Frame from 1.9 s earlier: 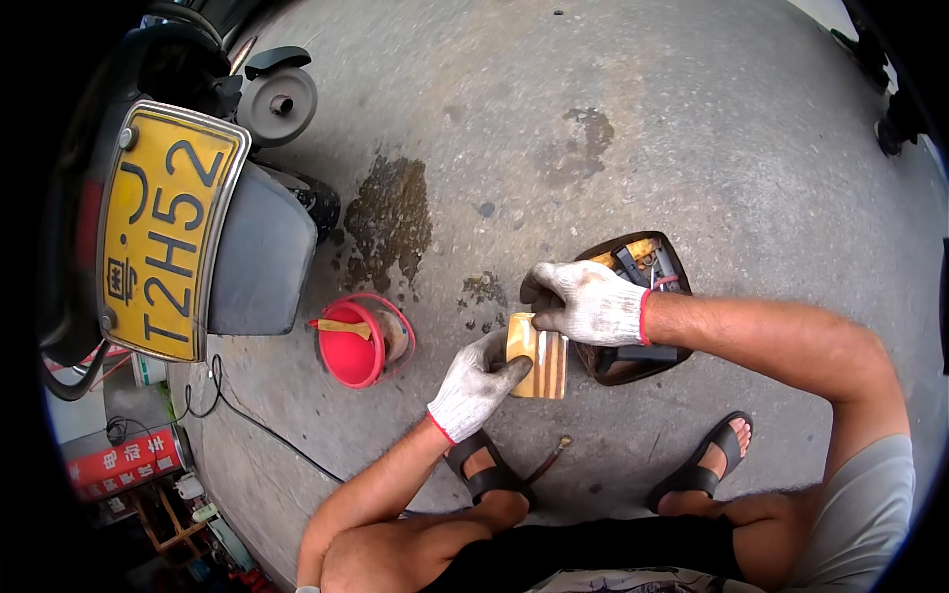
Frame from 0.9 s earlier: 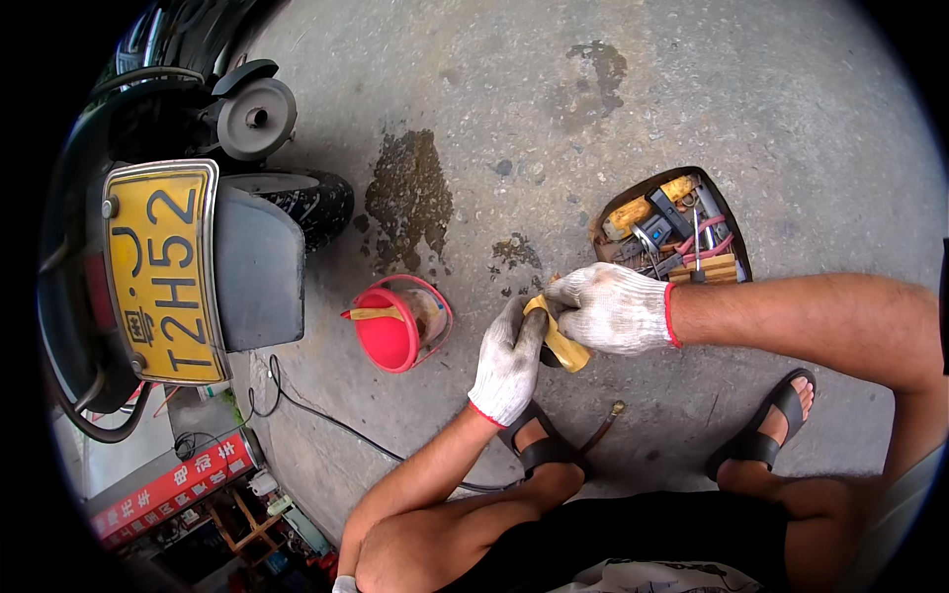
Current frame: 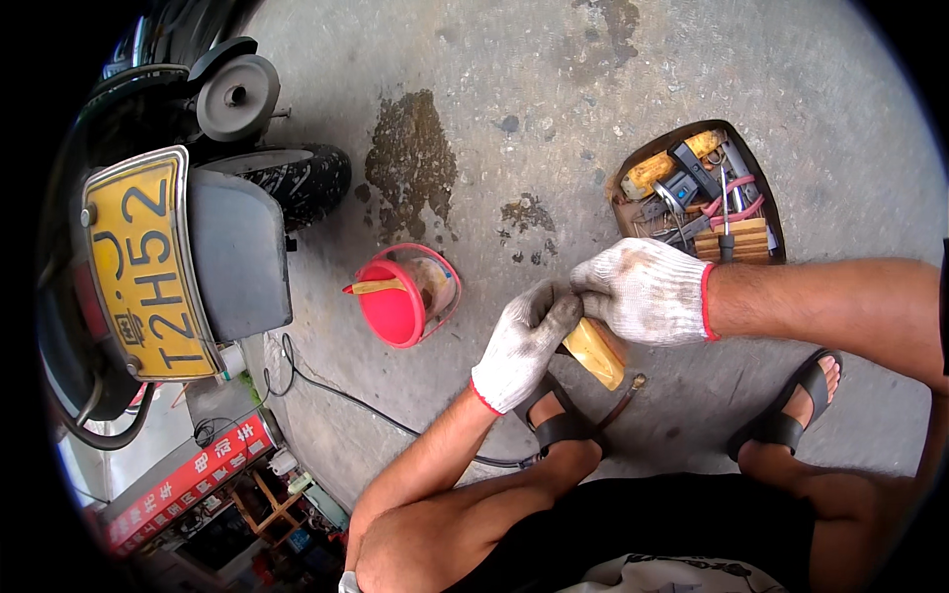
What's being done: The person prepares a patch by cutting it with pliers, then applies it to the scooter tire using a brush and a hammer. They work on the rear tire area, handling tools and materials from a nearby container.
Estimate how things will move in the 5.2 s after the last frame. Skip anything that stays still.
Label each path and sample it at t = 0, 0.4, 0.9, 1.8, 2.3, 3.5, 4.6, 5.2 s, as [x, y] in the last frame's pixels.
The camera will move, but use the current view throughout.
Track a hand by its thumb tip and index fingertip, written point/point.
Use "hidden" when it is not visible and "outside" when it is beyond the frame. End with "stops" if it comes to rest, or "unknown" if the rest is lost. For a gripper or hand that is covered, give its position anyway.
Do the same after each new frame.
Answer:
yellow tire plug strip packet with clear film: [592, 348] [579, 336] [582, 318] [581, 331] [547, 328] [557, 341] [551, 339] [548, 333]
red-handled needle-nose pliers: [718, 209] [718, 209] [718, 209] [718, 209] [718, 209] [721, 215] [691, 156] [597, 282]
single brown tire plug strip: hidden hidden hidden hidden hidden [573, 309] [560, 309] [550, 297]
left hand: [574, 303]/[580, 307] [537, 287]/[555, 286] [554, 291]/[560, 291] [552, 293]/[563, 285] [534, 288]/[543, 283] [548, 305]/[552, 291] [543, 295]/[551, 298] [533, 285]/[546, 284]
right hand: [592, 305]/[589, 298] [582, 286]/[580, 282] [595, 282]/[584, 255] [560, 292]/[566, 276] [575, 336]/[568, 302] [745, 217]/[737, 197] [672, 176]/[690, 202] [618, 294]/[615, 291]

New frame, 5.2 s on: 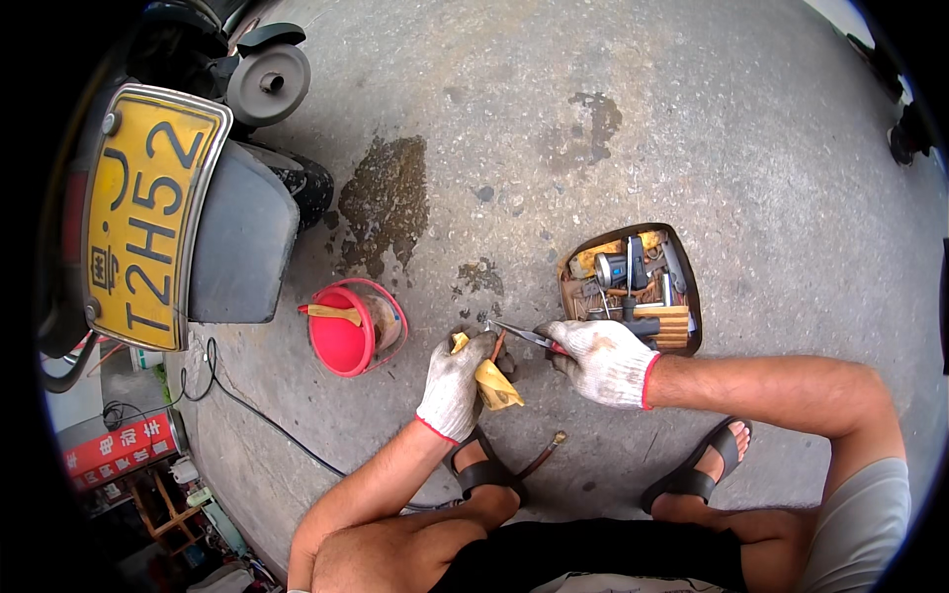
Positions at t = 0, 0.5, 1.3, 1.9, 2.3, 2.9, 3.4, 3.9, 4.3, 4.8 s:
red-handled needle-nose pliers: [540, 341] [540, 341] [547, 339] [546, 336] [590, 299] [671, 310] [671, 320] stops
black pistol-grip plug insertion tool: [635, 325] [635, 325] [635, 325] [635, 325] [635, 325] [635, 325] [603, 358] [600, 367] [602, 355] [591, 369]
black T-handle reamer: [618, 327] [618, 327] [618, 327] [618, 327] [618, 327] [618, 327] [618, 327] [608, 302] stops
left hand: [484, 336]/[494, 337] [489, 338]/[495, 336] [511, 338]/[508, 340] [510, 342]/[507, 349] [510, 343]/[509, 336] [498, 346]/[499, 343] [518, 347]/[517, 346] [517, 350]/[518, 354] [508, 355]/[508, 359] [500, 354]/[499, 357]
right hand: [557, 353]/[554, 350] [549, 357]/[554, 347] [543, 359]/[555, 348] [542, 357]/[565, 356] [594, 326]/[602, 317] [682, 316]/[681, 304] [623, 351]/[619, 344] [621, 349]/[617, 343] [623, 353]/[607, 324] [613, 341]/[603, 335]

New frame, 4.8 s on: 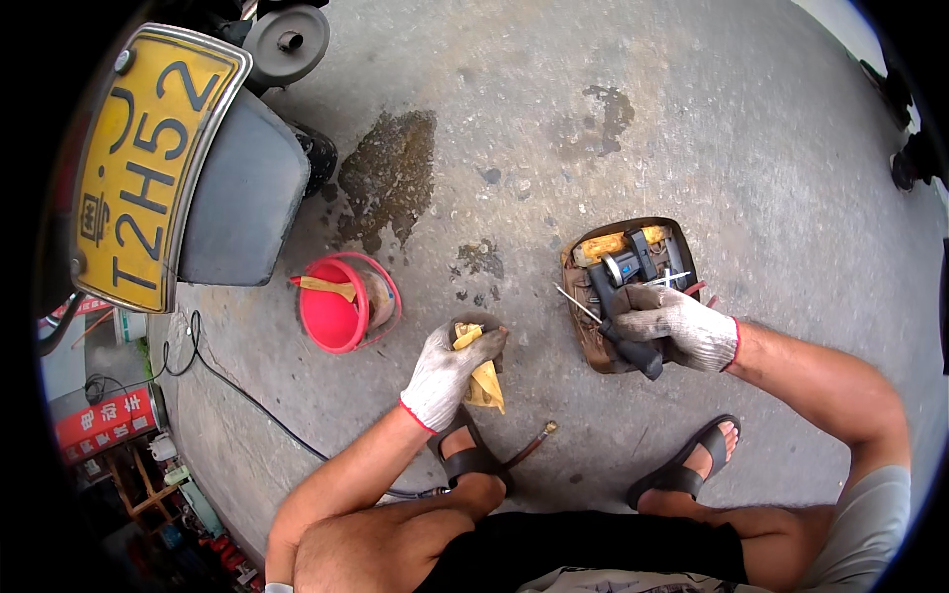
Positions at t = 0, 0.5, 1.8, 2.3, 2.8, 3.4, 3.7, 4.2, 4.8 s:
yellow tire plug strip packet with clear film: [482, 374] [446, 397] [434, 408] [439, 410] [438, 416] [438, 403] [444, 405] [456, 404] [461, 407]
black pistol-grip plug insertion tool: [626, 342] [477, 349] [464, 382] [468, 387] [474, 393] [467, 389] [481, 395] [527, 411] [535, 419]
left hand: [500, 337]/[498, 340] [456, 365]/[453, 360] [433, 377]/[432, 367] [442, 381]/[440, 373] [440, 392]/[438, 384] [446, 371]/[444, 367] [454, 378]/[452, 376] [466, 381]/[466, 376] [474, 385]/[476, 380]
right hand: [617, 329]/[606, 323] [454, 349]/[474, 346] [459, 389]/[463, 385] [466, 397]/[470, 397] [479, 406]/[476, 405] [460, 394]/[463, 385] [473, 403]/[480, 394] [670, 340]/[662, 329] [692, 334]/[685, 314]

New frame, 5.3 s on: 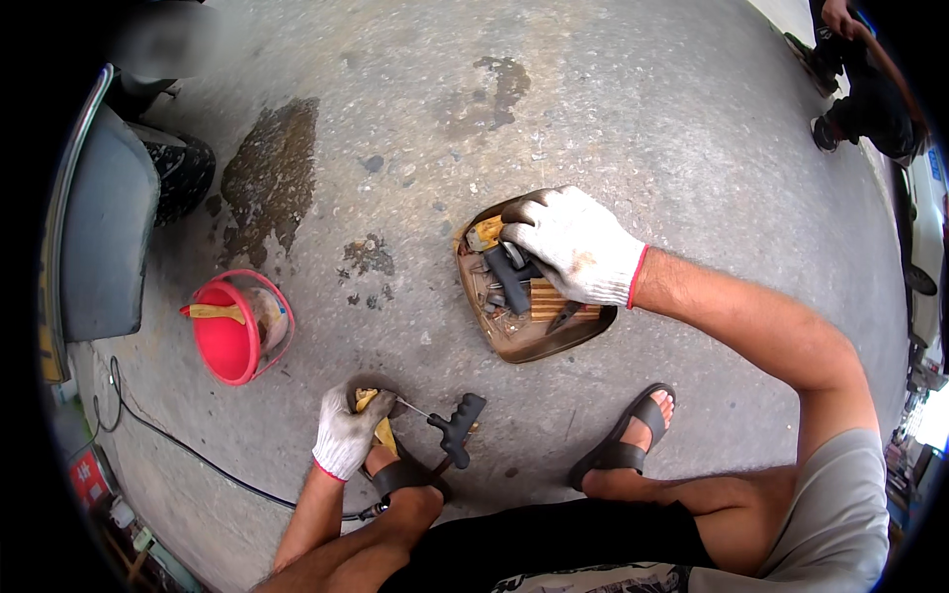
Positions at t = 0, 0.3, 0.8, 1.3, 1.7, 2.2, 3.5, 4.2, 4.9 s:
yellow tire plug strip packet with clear film: [380, 424] [379, 427] [384, 428] [387, 428] [383, 425] [385, 422] [386, 425] [385, 421] [404, 432]
red-handled needle-nose pliers: [569, 313] [569, 313] [569, 313] [569, 313] [574, 308] [568, 323] [436, 377] [438, 374] [412, 309]
black pistol-grip plug insertion tool: [457, 428] [455, 430] [458, 431] [461, 431] [461, 428] [468, 419] [474, 407] [472, 403] [407, 311]
left hand: [386, 397]/[390, 394] [386, 400]/[388, 396] [392, 400]/[394, 396] [393, 398]/[396, 393] [389, 394]/[392, 392] [379, 383]/[383, 385] [379, 381]/[387, 378] [374, 380]/[383, 375] [380, 391]/[383, 392]
right hand: [540, 257]/[517, 233] [526, 261]/[523, 247] [536, 249]/[529, 240] [495, 270]/[486, 256] [603, 299]/[589, 289] [589, 336]/[594, 315] [489, 376]/[473, 360] [468, 381]/[469, 365] [433, 327]/[425, 300]

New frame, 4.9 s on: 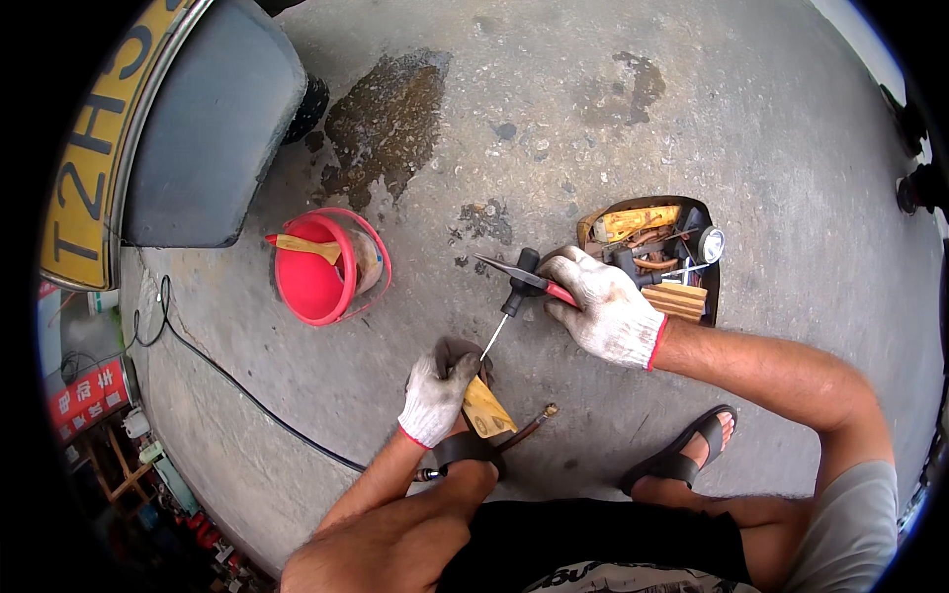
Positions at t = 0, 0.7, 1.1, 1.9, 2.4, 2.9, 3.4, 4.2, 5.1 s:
yellow tire plug strip packet with clear film: [485, 405] [472, 398] [475, 396] [486, 381] [480, 391] [469, 402] stops
red-handled needle-nose pliers: [540, 283] [526, 312] [497, 336] [493, 334] [496, 344] [501, 357] [504, 355] [499, 357] [487, 364]
black pistol-grip plug insertion tool: [520, 285] [550, 345] [512, 351] [505, 352] [509, 360] [524, 379] [538, 394] [537, 401] [544, 411]
left hand: [470, 359]/[472, 360] [463, 355]/[465, 353] [457, 349]/[460, 342] [472, 364]/[474, 346] [468, 362]/[470, 353] [470, 367]/[471, 363] stops
right hand: [549, 305]/[547, 277] [543, 329]/[535, 302] [513, 352]/[509, 332] [504, 349]/[502, 333] [506, 358]/[503, 345] [509, 375]/[499, 362] [505, 382]/[499, 371] [512, 371]/[521, 363] [497, 384]/[509, 367]

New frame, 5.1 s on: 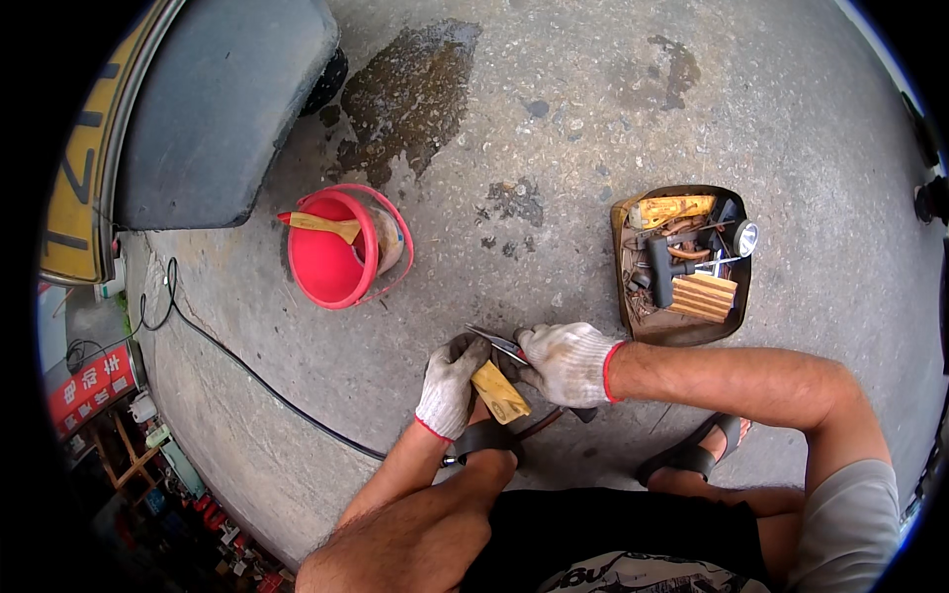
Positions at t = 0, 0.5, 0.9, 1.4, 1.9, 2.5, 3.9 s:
yellow tire plug strip packet with clear film: [498, 391] [498, 381] [495, 358] [473, 356] [557, 309] hidden [688, 297]
red-handled needle-nose pliers: [515, 350] [517, 341] [523, 323] [535, 358] [776, 244] [632, 253] [472, 284]
black pistol-grip plug insertion tool: [571, 400] [518, 360] [527, 369] [540, 380] [767, 325] [657, 351] [447, 386]
single brown tire plug strip: hidden hidden hidden [493, 353] [708, 260] [563, 305] [401, 316]
left hand: [481, 341]/[492, 347] [467, 336]/[487, 331] [461, 337]/[474, 319] [452, 331]/[462, 323] [532, 293]/[529, 277] [624, 304]/[618, 241] [442, 297]/[457, 289]
right hand: [525, 371]/[536, 353] [521, 362]/[537, 343] [525, 345]/[542, 330] [539, 380]/[555, 365] [755, 274]/[760, 269] [633, 303]/[625, 288] [451, 321]/[463, 330]

